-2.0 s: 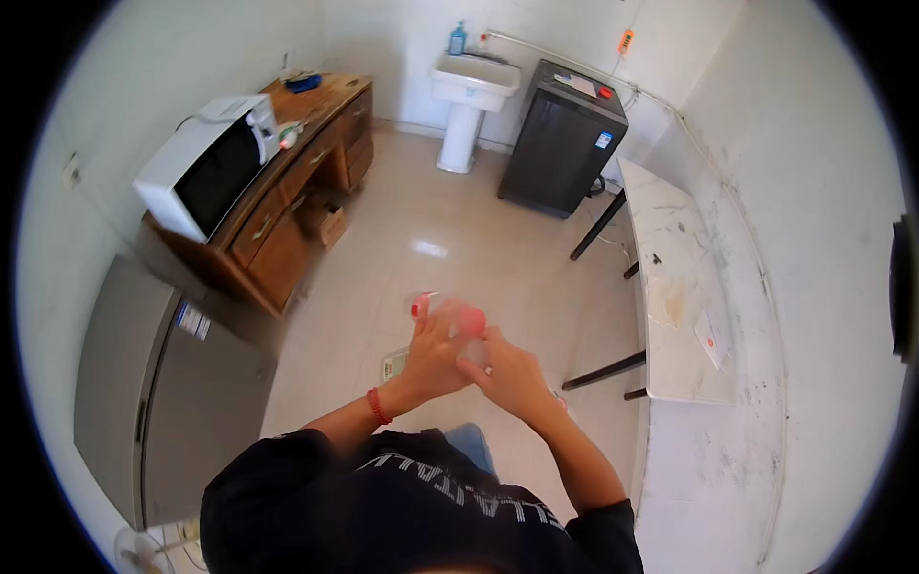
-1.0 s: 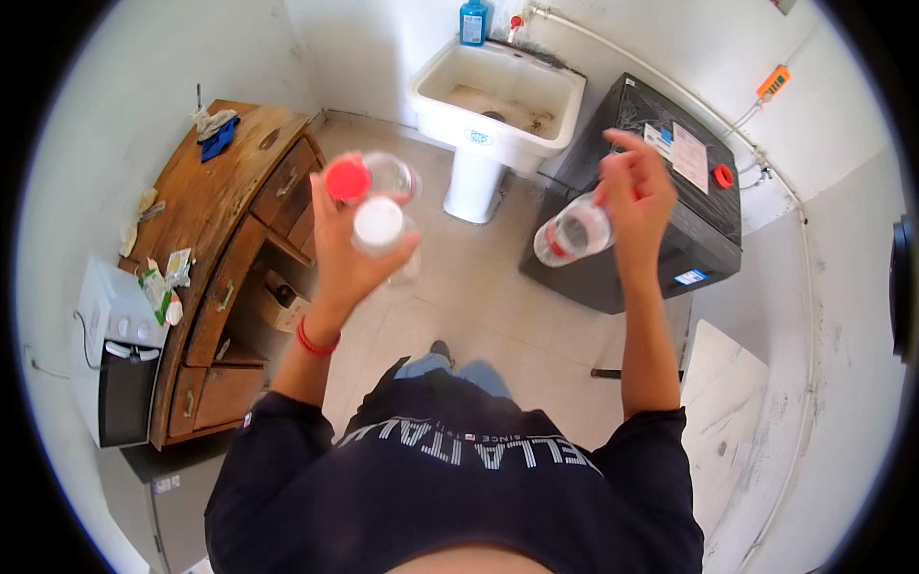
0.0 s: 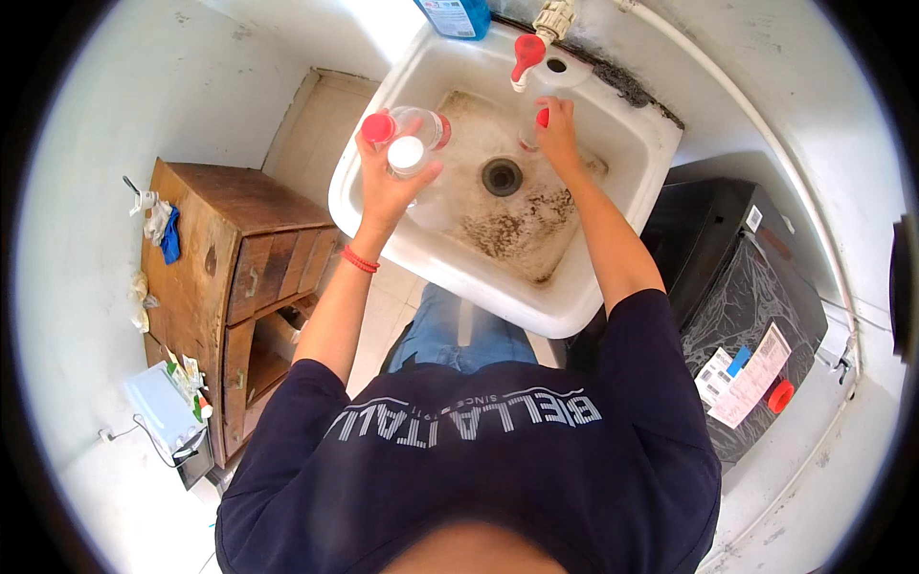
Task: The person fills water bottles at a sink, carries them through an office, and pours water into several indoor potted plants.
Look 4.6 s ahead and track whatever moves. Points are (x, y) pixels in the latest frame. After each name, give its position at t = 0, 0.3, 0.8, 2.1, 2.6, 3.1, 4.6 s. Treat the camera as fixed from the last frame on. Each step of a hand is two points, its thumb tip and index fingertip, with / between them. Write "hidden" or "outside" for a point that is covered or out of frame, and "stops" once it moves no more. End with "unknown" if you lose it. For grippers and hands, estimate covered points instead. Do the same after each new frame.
large clear bottle with green neck band: (419, 187) (427, 180) (473, 216) (449, 179) (512, 125) (518, 121) (520, 122)
small clear bottle with red label: (531, 126) (523, 116) (506, 103) stops
small clear bottle with red label: (416, 128) (428, 119) (464, 158) (434, 107) stops
white bottle cap: (406, 154) (420, 148) (484, 204) (491, 157) hidden hidden hidden
red bottle cap: (543, 116) (531, 105) (505, 82) stops
left hand: (438, 167)/(393, 116) (451, 163)/(435, 119) (487, 220)/(497, 176) (516, 180)/(507, 151) (539, 122)/(523, 97) (549, 119)/(535, 94) (549, 121)/(535, 94)
right hand: (541, 120)/(538, 101) (529, 108)/(525, 88) (499, 175)/(510, 149) (506, 172)/(490, 146) (527, 76)/(551, 55) (556, 83)/(532, 51) (529, 76)/(530, 57)

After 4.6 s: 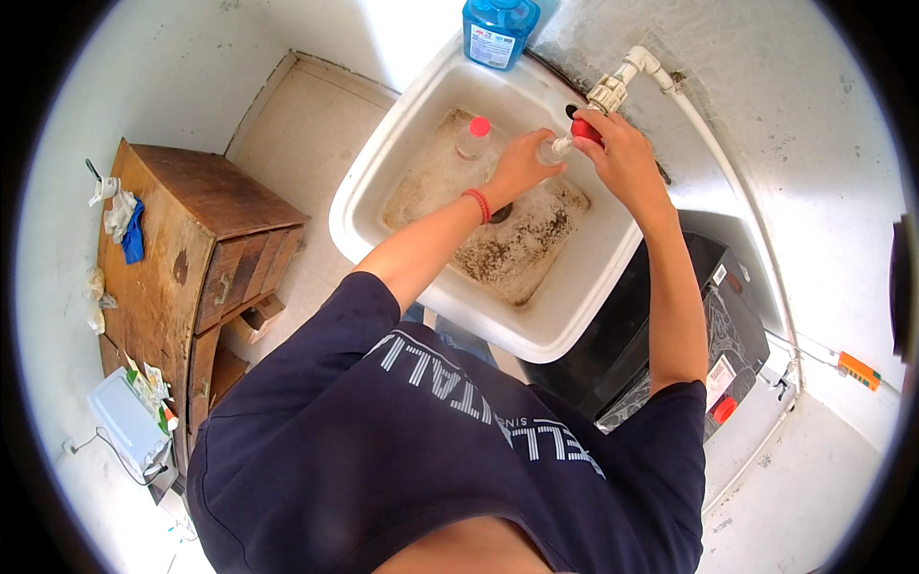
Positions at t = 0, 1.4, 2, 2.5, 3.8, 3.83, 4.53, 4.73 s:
large clear bottle with green neck band: (537, 162) (543, 160) (543, 160) (543, 159) (479, 235) (472, 236) (316, 232) (437, 183)
white bottle cap: hidden hidden hidden hidden (500, 181) (490, 177) (422, 7) (651, 103)
left hand: (566, 168)/(555, 137) (566, 167)/(554, 146) (565, 166)/(554, 145) (566, 166)/(554, 144) (512, 221)/(504, 148) (506, 222)/(499, 146) (372, 197)/(362, 145) (488, 186)/(473, 159)
right hand: (578, 138)/(580, 118) (576, 136)/(582, 123) (576, 138)/(581, 125) (576, 138)/(582, 129) (489, 197)/(499, 150) (477, 197)/(482, 151) (376, 34)/(403, 27) (604, 88)/(632, 103)

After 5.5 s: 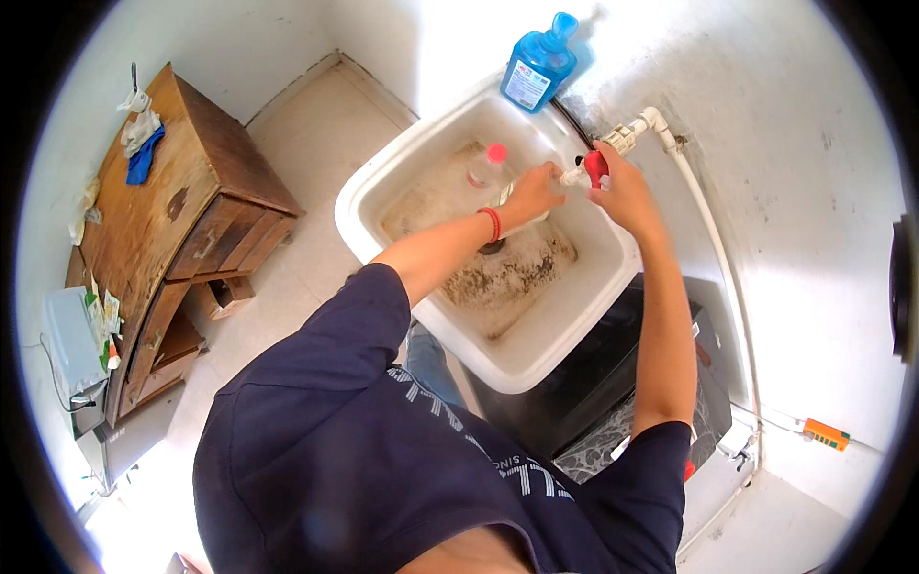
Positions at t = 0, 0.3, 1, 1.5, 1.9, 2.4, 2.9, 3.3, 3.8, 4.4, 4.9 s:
large clear bottle with green neck band: (528, 205) (530, 207) (533, 205) (502, 205) (215, 194) (111, 230) (112, 243) (113, 234) (126, 228) stops
small clear bottle with red label: (530, 187) (530, 187) (530, 187) (530, 187) (530, 187) (530, 187) (530, 187) (530, 187) (530, 187) (540, 184) (568, 225)
white bottle cap: (605, 182) (593, 181) (561, 180) (532, 179) (165, 169) (80, 222) (81, 241) (82, 230) (184, 187) stops
red bottle cap: (544, 174) (544, 174) (544, 174) (544, 174) (544, 174) (544, 174) (544, 174) (544, 174) (544, 174) (561, 171) (610, 221)
left hand: (563, 197)/(556, 175) (566, 198)/(557, 178) (570, 198)/(563, 178) (533, 200)/(528, 175) (264, 141)/(239, 107) (128, 188)/(99, 185) (121, 204)/(95, 206) (124, 209)/(109, 204) (155, 268)/(144, 259) (399, 228)/(413, 217) (556, 249)/(562, 200)
right hand: (591, 181)/(597, 150) (572, 183)/(596, 164) (587, 181)/(598, 155) (523, 165)/(541, 161) (197, 168)/(216, 135) (109, 204)/(91, 208) (106, 213)/(91, 231) (101, 209)/(90, 216) (206, 196)/(201, 178) (542, 187)/(560, 186) (582, 212)/(593, 224)

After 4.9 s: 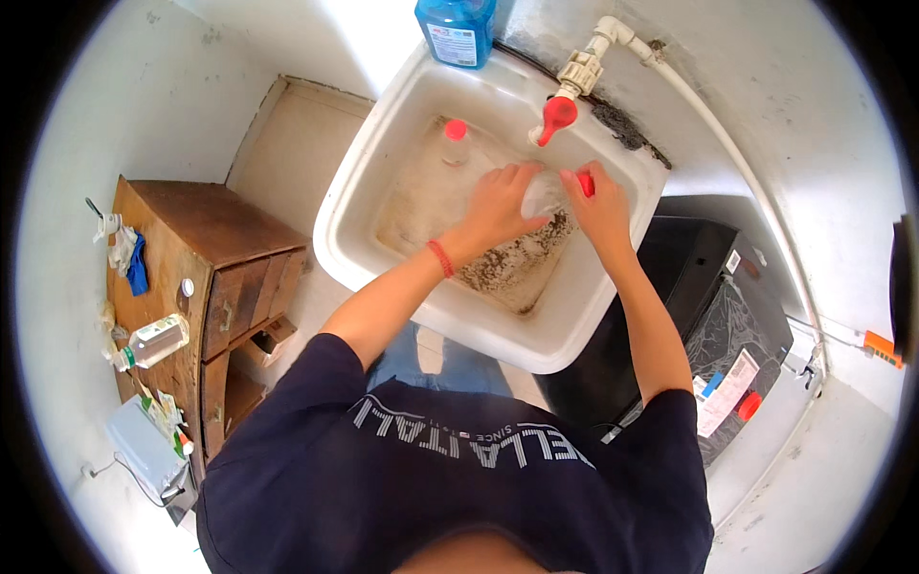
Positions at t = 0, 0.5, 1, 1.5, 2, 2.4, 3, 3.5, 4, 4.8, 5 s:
small clear bottle with red label: (546, 192) (507, 222) (492, 181) (504, 180) (502, 176) (504, 173) (502, 171) (503, 170) (505, 170) (505, 174) (480, 202)
red bottle cap: (584, 182) (618, 173) (596, 154) (574, 138) (580, 138) (576, 136) (575, 134) (575, 135) (586, 143) (601, 155) (605, 158)
left hand: (542, 219)/(533, 166) (516, 226)/(499, 182) (524, 175)/(499, 132) (535, 176)/(515, 132) (531, 173)/(509, 133) (533, 176)/(511, 135) (530, 177)/(509, 136) (531, 176)/(511, 136) (533, 174)/(512, 135) (532, 177)/(510, 137) (518, 198)/(498, 155)
right hand: (557, 174)/(575, 181) (597, 131)/(595, 131) (550, 132)/(561, 99) (578, 127)/(554, 93) (577, 149)/(547, 100) (571, 150)/(550, 103) stops

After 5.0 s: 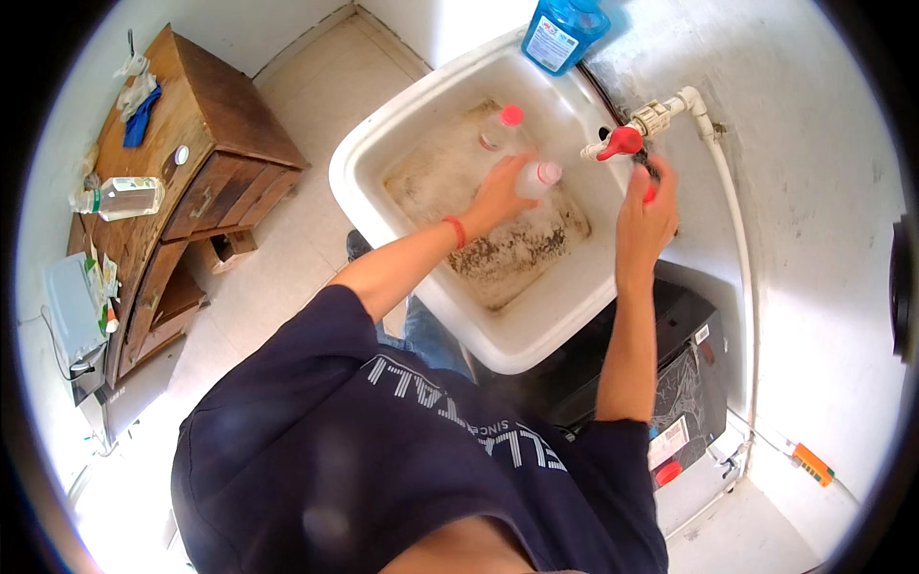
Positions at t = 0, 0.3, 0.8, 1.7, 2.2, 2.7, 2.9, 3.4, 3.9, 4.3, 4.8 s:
large clear bottle with green neck band: (125, 197) (125, 197) (125, 197) (125, 197) (125, 197) (137, 177) (150, 158) (94, 312) (97, 433) (110, 466) (124, 496)
small clear bottle with red label: (528, 181) (522, 206) (307, 171) (112, 243) (122, 228) (122, 214) (131, 202) (116, 403) (162, 510) (150, 503) (146, 517)
white bottle cap: (181, 155) (181, 155) (181, 155) (169, 158) (162, 159) (160, 164) hidden hidden hidden hidden hidden
red bottle cap: (649, 192) (563, 176) (396, 110) (188, 138) (153, 156) (153, 156) (153, 156) hidden hidden hidden hidden
left hand: (539, 202)/(539, 156) (538, 237)/(538, 175) (341, 193)/(293, 134) (113, 235)/(101, 243) (123, 221)/(109, 228) (122, 209)/(122, 213) (115, 182)/(117, 183) (100, 392)/(103, 393) (162, 514)/(163, 515) (149, 504)/(150, 506) (144, 517)/(146, 518)
right hand: (618, 165)/(633, 167) (572, 159)/(567, 171) (388, 108)/(390, 103) (192, 141)/(183, 131) (166, 166)/(160, 152) (112, 185)/(114, 159) (126, 165)/(125, 139) (85, 318)/(79, 296) (94, 438)/(90, 435) (108, 472)/(106, 470) (125, 502)/(123, 500)

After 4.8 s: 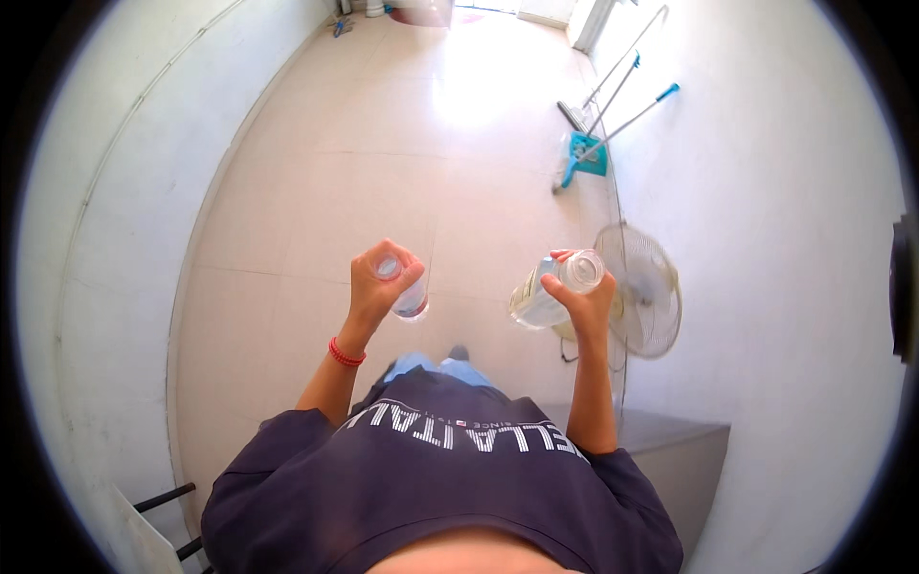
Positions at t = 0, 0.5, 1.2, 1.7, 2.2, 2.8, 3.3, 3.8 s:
large clear bottle with green neck band: (551, 290) (574, 84) (604, 25) (622, 13) (644, 22) (654, 31) (679, 46) (693, 54)
small clear bottle with red label: (405, 290) (481, 55) outside outside outside (634, 15) (655, 34) (675, 59)
metal door with glass panel: hidden (643, 33) (643, 33) (643, 33) (643, 33) (643, 33) (661, 29) (676, 26)
left hand: (420, 263)/(409, 267) (500, 51)/(492, 53) outside outside (614, 1)/outside (636, 17)/(636, 17) (656, 36)/(657, 36) (679, 61)/(679, 62)
right hand: (546, 276)/(559, 263) (578, 72)/(585, 69) (606, 14)/(620, 17) (625, 3)/(639, 12) (647, 16)/(654, 21) (659, 26)/(672, 33) (678, 39)/(690, 47) (694, 50)/(704, 53)

